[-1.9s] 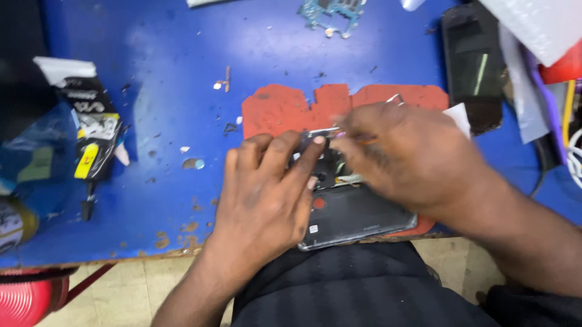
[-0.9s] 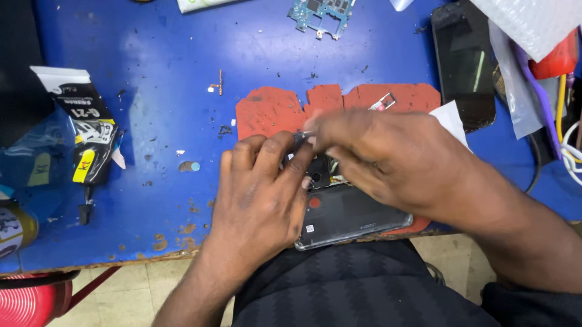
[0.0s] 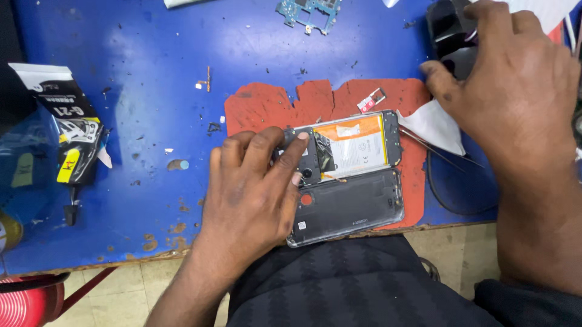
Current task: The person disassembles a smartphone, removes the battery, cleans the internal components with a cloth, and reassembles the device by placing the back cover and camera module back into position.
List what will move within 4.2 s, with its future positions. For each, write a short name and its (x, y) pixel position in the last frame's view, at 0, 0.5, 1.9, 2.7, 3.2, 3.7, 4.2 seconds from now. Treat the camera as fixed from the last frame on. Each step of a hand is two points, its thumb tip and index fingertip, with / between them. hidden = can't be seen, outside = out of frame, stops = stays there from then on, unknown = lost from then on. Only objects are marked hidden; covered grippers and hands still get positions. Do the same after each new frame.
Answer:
purple screwdriver: (472, 36) (568, 13) (501, 93) (470, 117) stops
gold screwdriver: hidden hidden (460, 50) (534, 31) (378, 50) (347, 61) (381, 131)
spare phone display panel: (452, 41) (517, 56) (511, 48) stops
white cloth: (435, 126) (435, 126) (467, 80) stops
left hand: (293, 179)/(302, 139) (292, 178)/(301, 136) (293, 177)/(304, 137) (291, 180)/(302, 139) (289, 184)/(302, 142) (285, 188)/(298, 145) (300, 184)/(291, 150)
right hand: (441, 72)/(482, 23) (562, 47)/(554, 54) (472, 85)/(478, 72) (547, 64)/(523, 63) (359, 69)/(397, 20) (333, 77)/(357, 36) (364, 144)/(405, 111)

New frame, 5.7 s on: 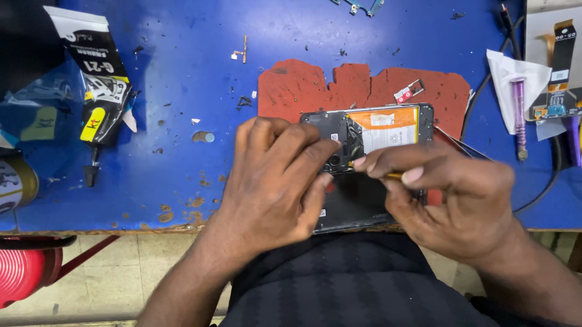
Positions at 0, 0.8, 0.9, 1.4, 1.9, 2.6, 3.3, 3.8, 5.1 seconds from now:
gold screwdriver: (393, 175) (358, 168) (369, 177) (368, 169) (366, 166) hidden hidden hidden (362, 125)
left hand: (322, 180)/(330, 145) (297, 169)/(313, 139) (296, 168)/(312, 137) (288, 186)/(301, 164) (283, 194)/(303, 164) (279, 195)/(296, 167) (277, 196)/(297, 165) (282, 195)/(300, 168) (281, 192)/(304, 148)
right hand: (381, 184)/(405, 165) (375, 196)/(395, 192) (370, 198)/(391, 179) (362, 186)/(369, 171) (372, 191)/(378, 173) (341, 189)/(355, 193) (334, 193)/(349, 193) (322, 203)/(315, 189) (340, 133)/(359, 107)

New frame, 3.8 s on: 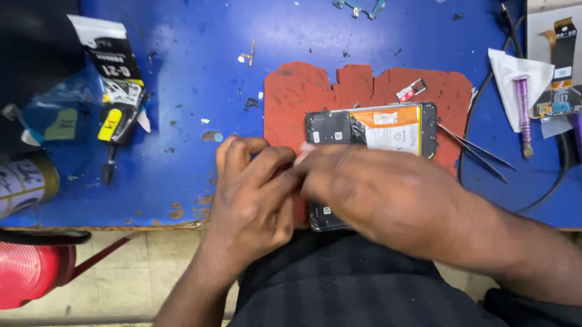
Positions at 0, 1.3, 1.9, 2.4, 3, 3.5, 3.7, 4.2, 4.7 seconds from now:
gold screwdriver: hidden (362, 120) hidden hidden (311, 126) (371, 76) (378, 95) (376, 100) hidden
left hand: (286, 191)/(302, 164) (284, 187)/(306, 144) (287, 181)/(305, 138) (288, 176)/(307, 137) (289, 179)/(307, 139) stops
right hand: (324, 196)/(316, 182) (341, 128)/(359, 101) (327, 148)/(317, 126) (317, 142)/(309, 122) (314, 138)/(309, 115) (345, 84)/(376, 43) (358, 108)/(387, 72) (347, 113)/(369, 80) (345, 130)/(341, 102)

